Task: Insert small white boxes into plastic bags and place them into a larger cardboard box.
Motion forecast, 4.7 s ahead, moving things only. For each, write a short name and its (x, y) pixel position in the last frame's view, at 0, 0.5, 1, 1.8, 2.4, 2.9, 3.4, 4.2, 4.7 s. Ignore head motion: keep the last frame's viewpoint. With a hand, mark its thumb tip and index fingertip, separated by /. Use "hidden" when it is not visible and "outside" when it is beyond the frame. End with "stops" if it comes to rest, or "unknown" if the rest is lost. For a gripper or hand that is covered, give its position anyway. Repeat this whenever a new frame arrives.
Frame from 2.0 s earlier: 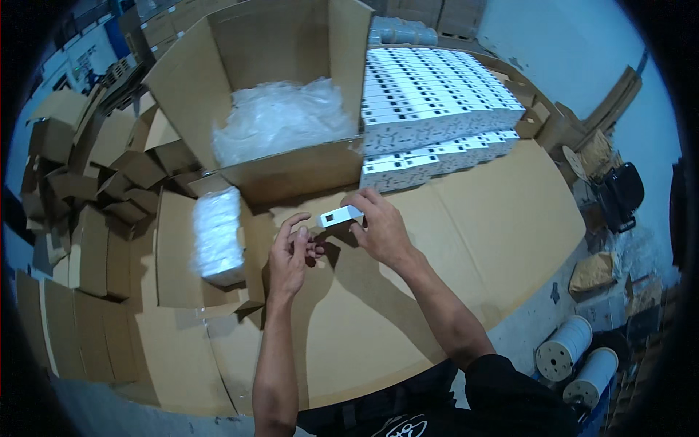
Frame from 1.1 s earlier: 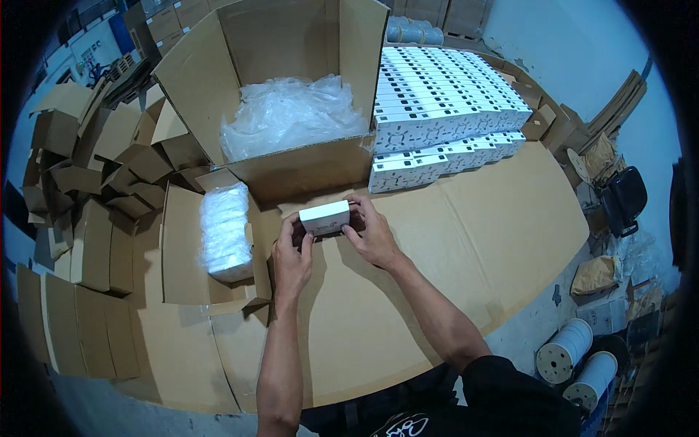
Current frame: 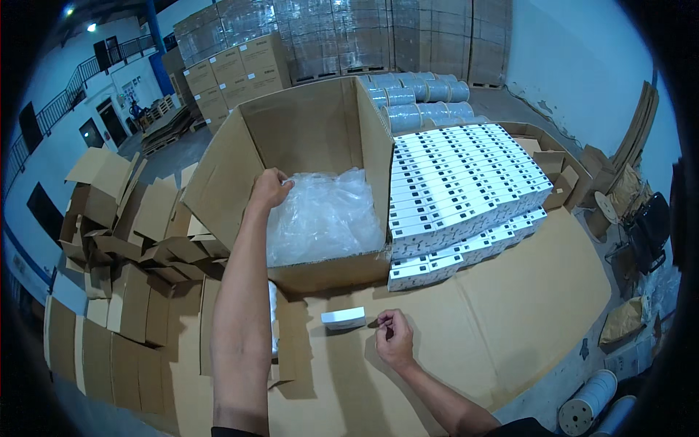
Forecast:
clear plastic bag: hidden (291, 196) (298, 251) (353, 365) (368, 373) (360, 370) (357, 369) (374, 360) (353, 345)
left hand: (293, 184)/(284, 178) (290, 205)/(285, 194) (287, 243)/(283, 228) (332, 356)/(335, 358) (335, 360)/(339, 360) (324, 361)/(327, 359) (319, 362)/(321, 359) (346, 363)/(327, 353) (342, 340)/(338, 335)
right hand: (385, 326)/(382, 318) (383, 329)/(383, 322) (388, 317)/(392, 308) (370, 364)/(370, 346) (382, 355)/(381, 351) (380, 364)/(384, 356) (390, 356)/(389, 340) (383, 350)/(380, 332) (365, 334)/(365, 319)

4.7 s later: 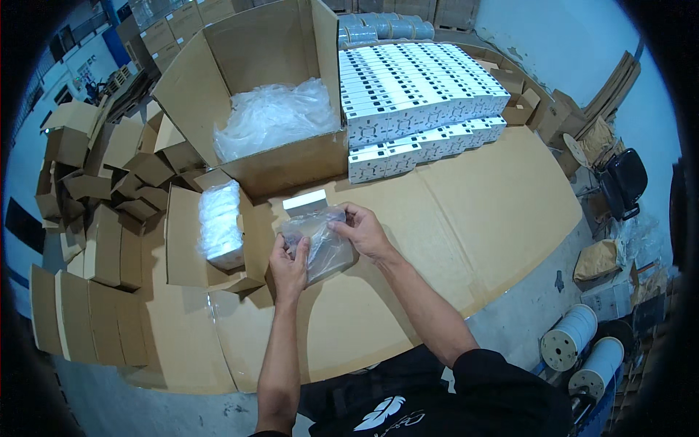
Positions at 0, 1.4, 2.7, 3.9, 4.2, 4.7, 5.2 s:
small white box with red logo: (306, 204) (306, 204) (306, 204) (306, 204) (306, 204) (309, 203) (312, 179)
left hand: (307, 237)/(303, 235) (286, 234)/(296, 239) (325, 250)/(313, 239) (334, 263)/(315, 233) (329, 263)/(312, 237) (322, 260)/(304, 236) (321, 262)/(304, 236)
right hand: (329, 230)/(328, 215) (332, 220)/(329, 222) (333, 228)/(333, 222) (334, 251)/(316, 246) (330, 199)/(315, 184) (327, 205)/(320, 187) (335, 187)/(342, 177)

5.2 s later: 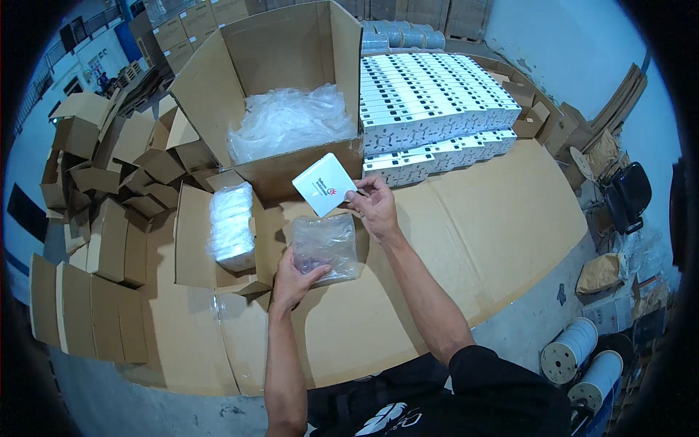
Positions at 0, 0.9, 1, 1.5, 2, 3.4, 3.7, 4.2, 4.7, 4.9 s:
small white box with red logo: (324, 185) (324, 230) (326, 234) (317, 219) (322, 241) (321, 237) (325, 237) (324, 236) (321, 228) (277, 221)
clear plastic bag: (324, 248) (325, 246) (329, 247) (320, 231) (322, 238) (318, 235) (324, 236) (323, 237) (317, 230) (271, 222)
left hand: (330, 268)/(314, 241) (329, 262)/(313, 239) (328, 258)/(316, 240) (310, 229)/(305, 225) (290, 224)/(298, 221) (304, 226)/(300, 222) (313, 231)/(305, 224) (321, 238)/(314, 227) (326, 272)/(296, 247) (318, 320)/(300, 297)
right hand: (348, 194)/(355, 184) (338, 211)/(344, 204) (337, 213)/(343, 206) (326, 220)/(324, 216) (330, 211)/(325, 212) (333, 239)/(326, 226) (334, 239)/(329, 224) (338, 237)/(331, 220) (345, 228)/(337, 217) (312, 224)/(303, 207)

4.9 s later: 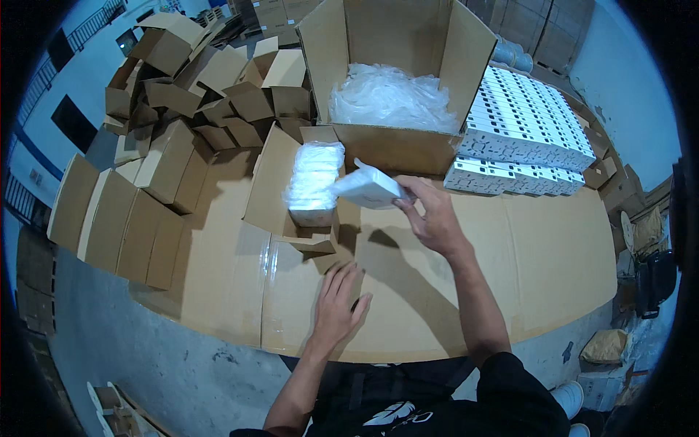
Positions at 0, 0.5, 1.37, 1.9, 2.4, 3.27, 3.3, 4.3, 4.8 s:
small white box with red logo: (371, 188) (310, 204) (309, 214) (311, 221) stops
clear plastic bag: (367, 187) (307, 204) (307, 213) (310, 219) stops
small white box with red logo: (495, 182) (495, 182) (495, 182) (495, 182) (500, 183) (458, 199) (450, 198) (405, 197) (409, 196)
left hand: (366, 295)/(358, 268) (345, 314)/(344, 300) (351, 312)/(349, 298) (379, 252)/(380, 234) (384, 221)/(385, 204) (395, 216)/(397, 204) (394, 214)/(395, 202) (382, 209)/(379, 194) (386, 203)/(373, 188)
right hand: (400, 202)/(397, 182) (336, 208)/(333, 189) (328, 221)/(326, 209) (462, 203)/(464, 189) (498, 198)/(505, 174) (463, 208)/(464, 192) (457, 207)/(458, 191) (417, 209)/(428, 189) (432, 223)/(437, 199)

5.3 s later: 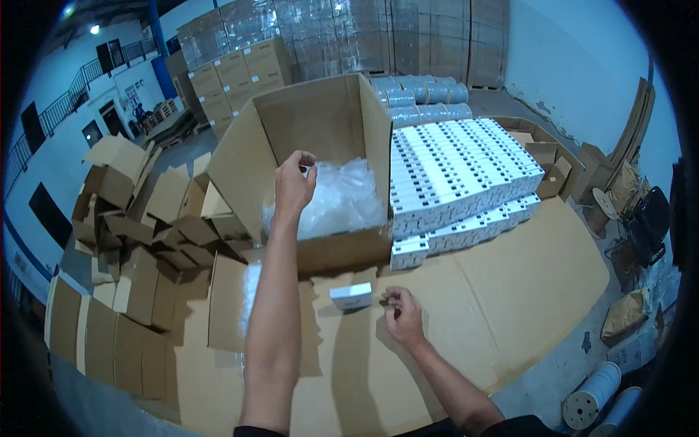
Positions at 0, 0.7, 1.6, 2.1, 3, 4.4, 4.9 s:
clear plastic bag: hidden (340, 163) (335, 270) (353, 328) (369, 317) (361, 323) (359, 326)
left hand: (315, 168)/(312, 160) (336, 158)/(332, 156) (308, 260)/(313, 254) (329, 314)/(332, 316) (349, 321)/(349, 328) (363, 336)/(354, 325) (362, 333)/(352, 321)
right hand: (393, 308)/(391, 292) (394, 308)/(391, 295) (393, 302)/(391, 296) (375, 315)/(375, 317) (400, 296)/(391, 303) (390, 300)/(394, 288) (368, 318)/(367, 311)

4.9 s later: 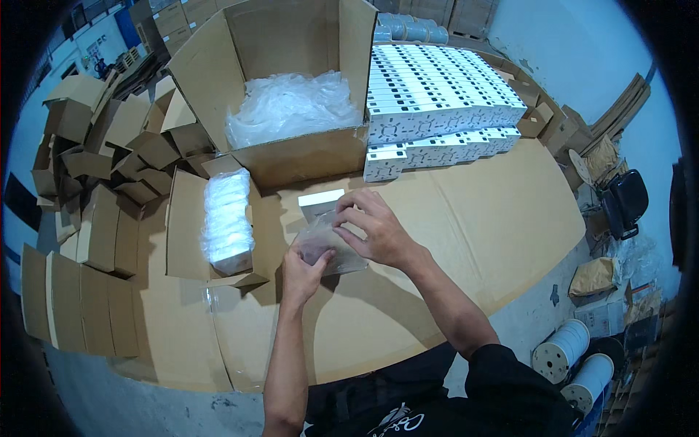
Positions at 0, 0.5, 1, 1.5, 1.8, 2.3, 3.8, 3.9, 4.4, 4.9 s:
small white box with red logo: (320, 204) (320, 204) (320, 204) (322, 201) (333, 178) (333, 182) (326, 218) (325, 223) stops
clear plastic bag: (331, 244) (327, 243) (329, 236) (323, 234) (323, 238) (322, 240) (325, 216) (323, 216) (325, 217) (325, 223)
left hand: (334, 252)/(322, 239) (338, 256)/(322, 235) (336, 258)/(320, 239) (330, 255)/(315, 235) (329, 258)/(316, 239) (329, 258)/(317, 242) (314, 212)/(312, 210) (310, 212)/(309, 209) (304, 210)/(307, 202) (310, 216)/(310, 216)
right hand: (341, 231)/(340, 223) (338, 249)/(328, 237) (360, 190)/(348, 172) (342, 206)/(337, 184) (351, 190)/(358, 172) (357, 185)/(364, 176) (335, 203)/(333, 200) (336, 202)/(332, 199) (341, 199)/(334, 196) (336, 215)/(334, 211)

